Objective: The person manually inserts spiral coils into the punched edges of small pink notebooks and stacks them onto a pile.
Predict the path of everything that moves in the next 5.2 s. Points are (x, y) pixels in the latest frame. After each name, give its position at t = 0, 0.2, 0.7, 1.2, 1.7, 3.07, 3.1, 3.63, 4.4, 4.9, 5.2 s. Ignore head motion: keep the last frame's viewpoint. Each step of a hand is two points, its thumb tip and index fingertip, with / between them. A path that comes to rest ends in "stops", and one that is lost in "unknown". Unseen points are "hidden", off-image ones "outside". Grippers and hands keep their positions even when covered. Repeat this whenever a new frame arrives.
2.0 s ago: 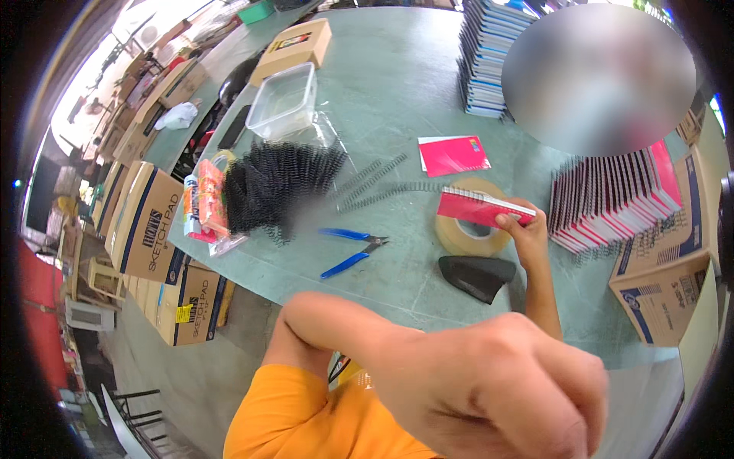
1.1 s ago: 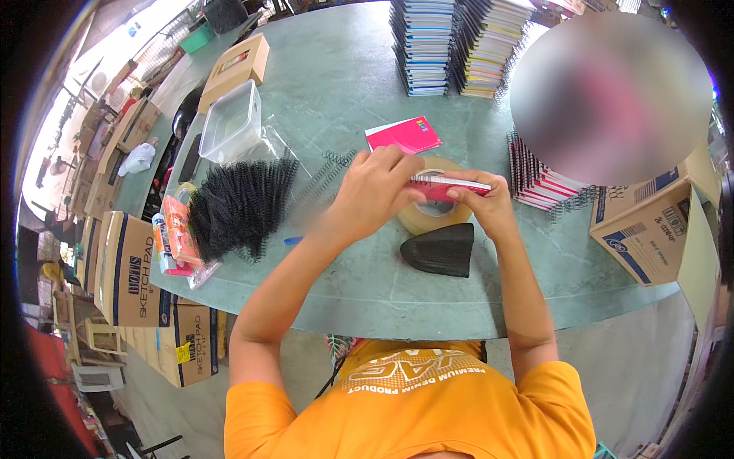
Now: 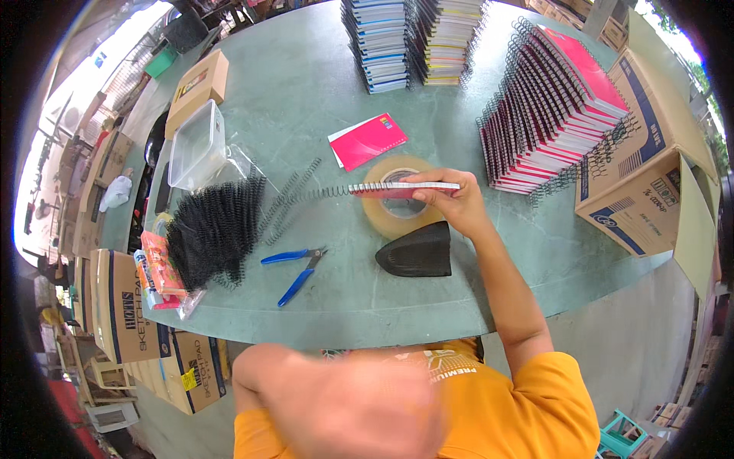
small pink notebook: (404, 190) (406, 190) (413, 191) (416, 192) (448, 190) (436, 186) (427, 185) (639, 28) (582, 57) (581, 63) (581, 63)
black spiral coil: (347, 189) (349, 185) (398, 182) (414, 182) hidden (433, 180) (424, 178) (635, 37) (573, 59) (562, 61) (562, 61)
black rubber pad: (416, 252) (427, 253) (357, 185) (373, 170) (412, 208) (405, 272) stops
left hand: (393, 442)/(428, 413) (419, 265)/(431, 228) (347, 211)/(343, 177) (358, 187)/(351, 149) (395, 205)/(394, 165) (430, 188)/(428, 171) (415, 188)/(412, 168) (348, 176)/(336, 157) (367, 202)/(362, 190) (353, 178)/(351, 172) (359, 167)/(356, 153)
right hand: (412, 198)/(405, 181) (415, 193)/(410, 178) (417, 195)/(411, 178) (417, 201)/(413, 184) (416, 204)/(409, 186) (419, 198)/(410, 192) (419, 195)/(411, 186) (650, 79)/(642, 49) (576, 94)/(581, 59) (579, 110)/(577, 67) (577, 175)/(579, 143)

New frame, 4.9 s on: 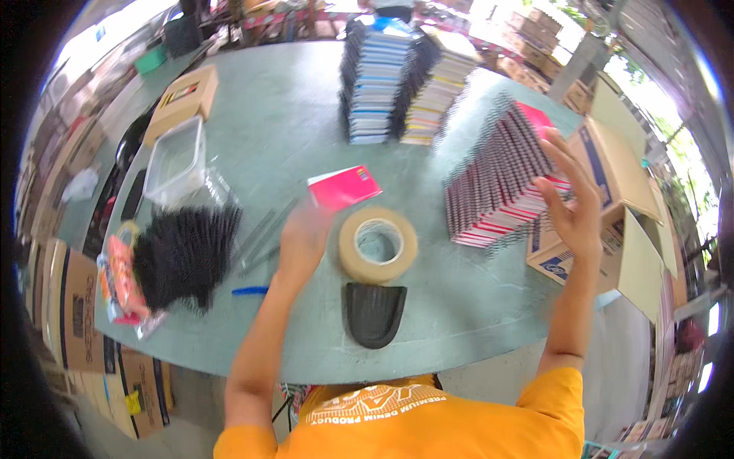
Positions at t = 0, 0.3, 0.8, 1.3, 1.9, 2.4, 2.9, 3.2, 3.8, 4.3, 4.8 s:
small pink notebook: (344, 188) (346, 187) (339, 185) (336, 185) (388, 231) (384, 239) (374, 241) (386, 220) (379, 231) (381, 243) (379, 244)
black spiral coil: (266, 255) (266, 255) (266, 255) (266, 255) (266, 255) (266, 255) (258, 262) (291, 229) (295, 242) (309, 250) (310, 248)
left hand: (327, 224)/(325, 217) (327, 213)/(326, 199) (322, 205)/(321, 194) (319, 205)/(319, 193) (368, 248)/(361, 223) (375, 256)/(368, 236) (304, 242)/(297, 226) (309, 227)/(304, 217) (323, 236)/(320, 223) (339, 244)/(335, 232) (340, 244)/(331, 236)
right hand: (537, 178)/(540, 144) (532, 230)/(535, 206) (505, 258)/(507, 241) (479, 265)/(475, 252) (401, 232)/(409, 206) (391, 247)/(397, 219) (365, 237)/(364, 226) (377, 227)/(374, 218) (356, 233)/(360, 220) (355, 238)/(358, 231) (374, 251)/(355, 232)

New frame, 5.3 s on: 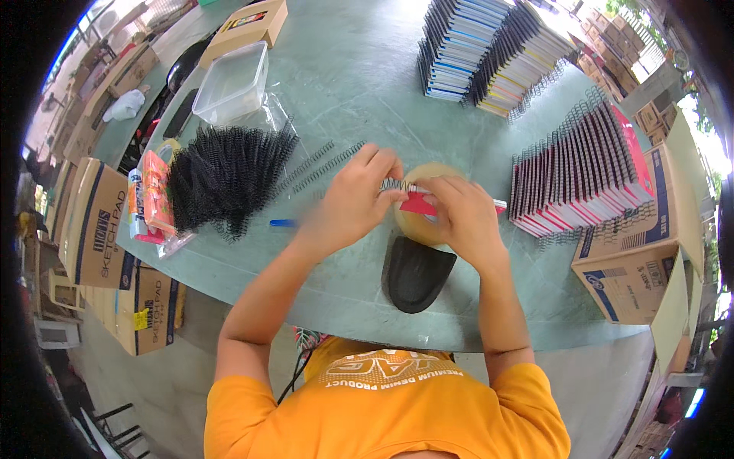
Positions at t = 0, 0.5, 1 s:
black rubber pad: (419, 274) (419, 274) (376, 180)
black spiral coil: (385, 185) (406, 185) (439, 177)
left hand: (406, 192)/(399, 178) (402, 197)/(392, 178) (374, 206)/(371, 159)
right hand: (432, 209)/(423, 187) (419, 195)/(421, 184) (463, 202)/(463, 186)

